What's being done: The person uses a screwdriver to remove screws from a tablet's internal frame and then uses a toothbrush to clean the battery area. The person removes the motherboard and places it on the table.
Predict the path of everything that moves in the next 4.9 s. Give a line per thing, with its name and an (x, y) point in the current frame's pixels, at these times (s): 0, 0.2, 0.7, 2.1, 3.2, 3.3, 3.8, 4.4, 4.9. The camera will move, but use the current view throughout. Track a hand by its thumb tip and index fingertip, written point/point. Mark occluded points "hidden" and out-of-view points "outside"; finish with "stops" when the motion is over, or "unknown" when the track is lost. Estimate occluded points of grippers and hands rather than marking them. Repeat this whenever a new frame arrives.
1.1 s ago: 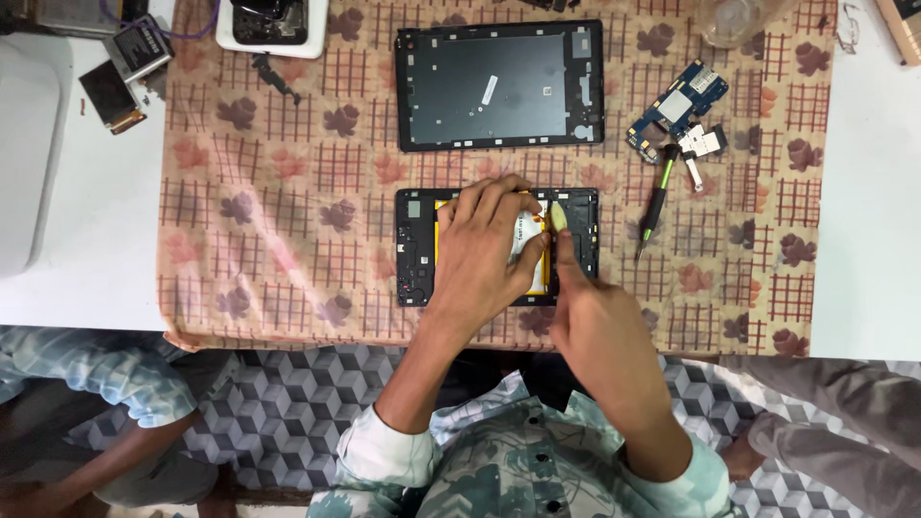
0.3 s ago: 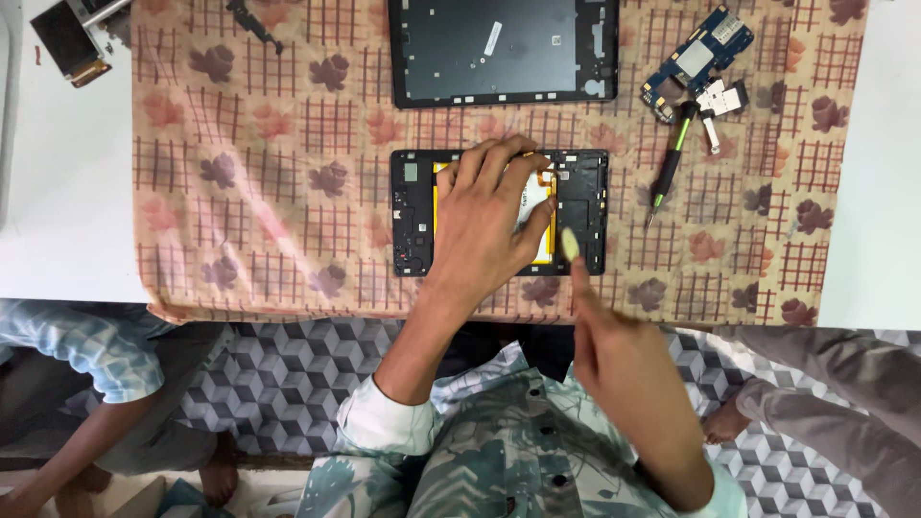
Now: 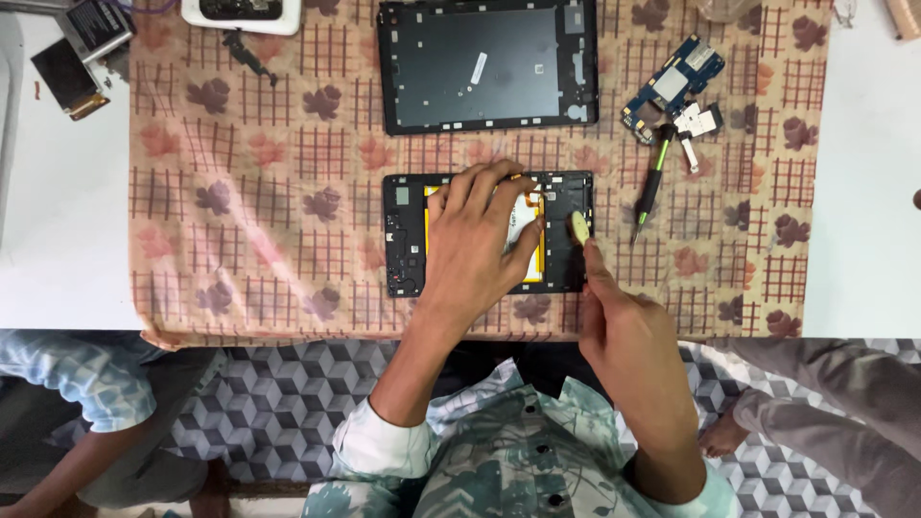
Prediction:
yellow toothbrush: (584, 237) (556, 238) (562, 266) (558, 284) (555, 290) (565, 304) (622, 285) (627, 303) (604, 308)
right hand: (573, 308)/(577, 242) (560, 322)/(569, 240) (567, 318)/(565, 256) (563, 343)/(562, 270) (568, 363)/(567, 295) (601, 364)/(586, 307) (622, 301)/(622, 295) (650, 330)/(642, 293) (611, 364)/(613, 300)

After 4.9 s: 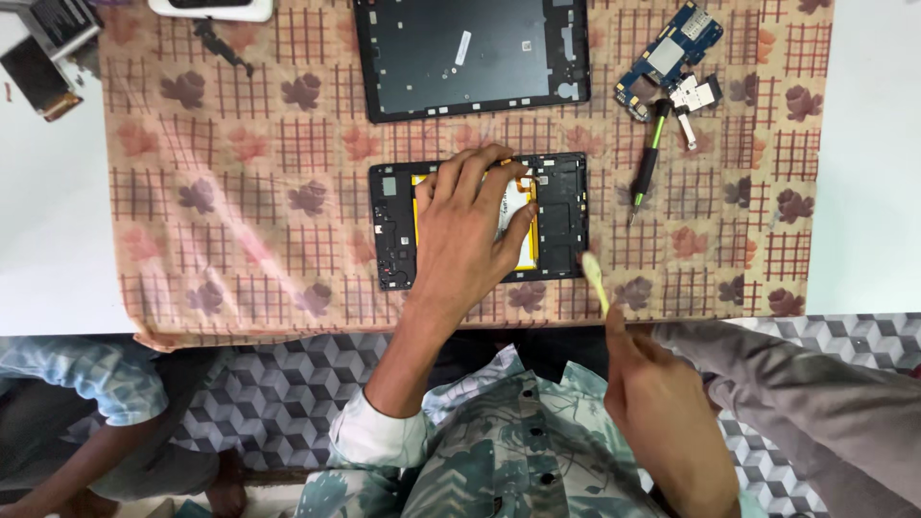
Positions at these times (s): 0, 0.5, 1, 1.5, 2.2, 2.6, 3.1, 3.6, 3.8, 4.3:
yellow toothbrush: (603, 299) (597, 225) (599, 236) (596, 285) (558, 237) (555, 210) (570, 198) (575, 194) (576, 193) (588, 207)
left hand: (531, 209)/(519, 170) (530, 209)/(518, 169) (530, 210)/(518, 170) (529, 210)/(517, 172) (530, 225)/(524, 191) (525, 213)/(516, 178) (523, 204)/(512, 169) stops
right hand: (611, 355)/(611, 291) (604, 290)/(600, 263) (616, 290)/(605, 254) (606, 339)/(606, 289) (561, 303)/(567, 260) (570, 277)/(564, 232) (584, 237)/(573, 218) (576, 242)/(571, 215) (582, 238)/(572, 216) (598, 261)/(597, 252)

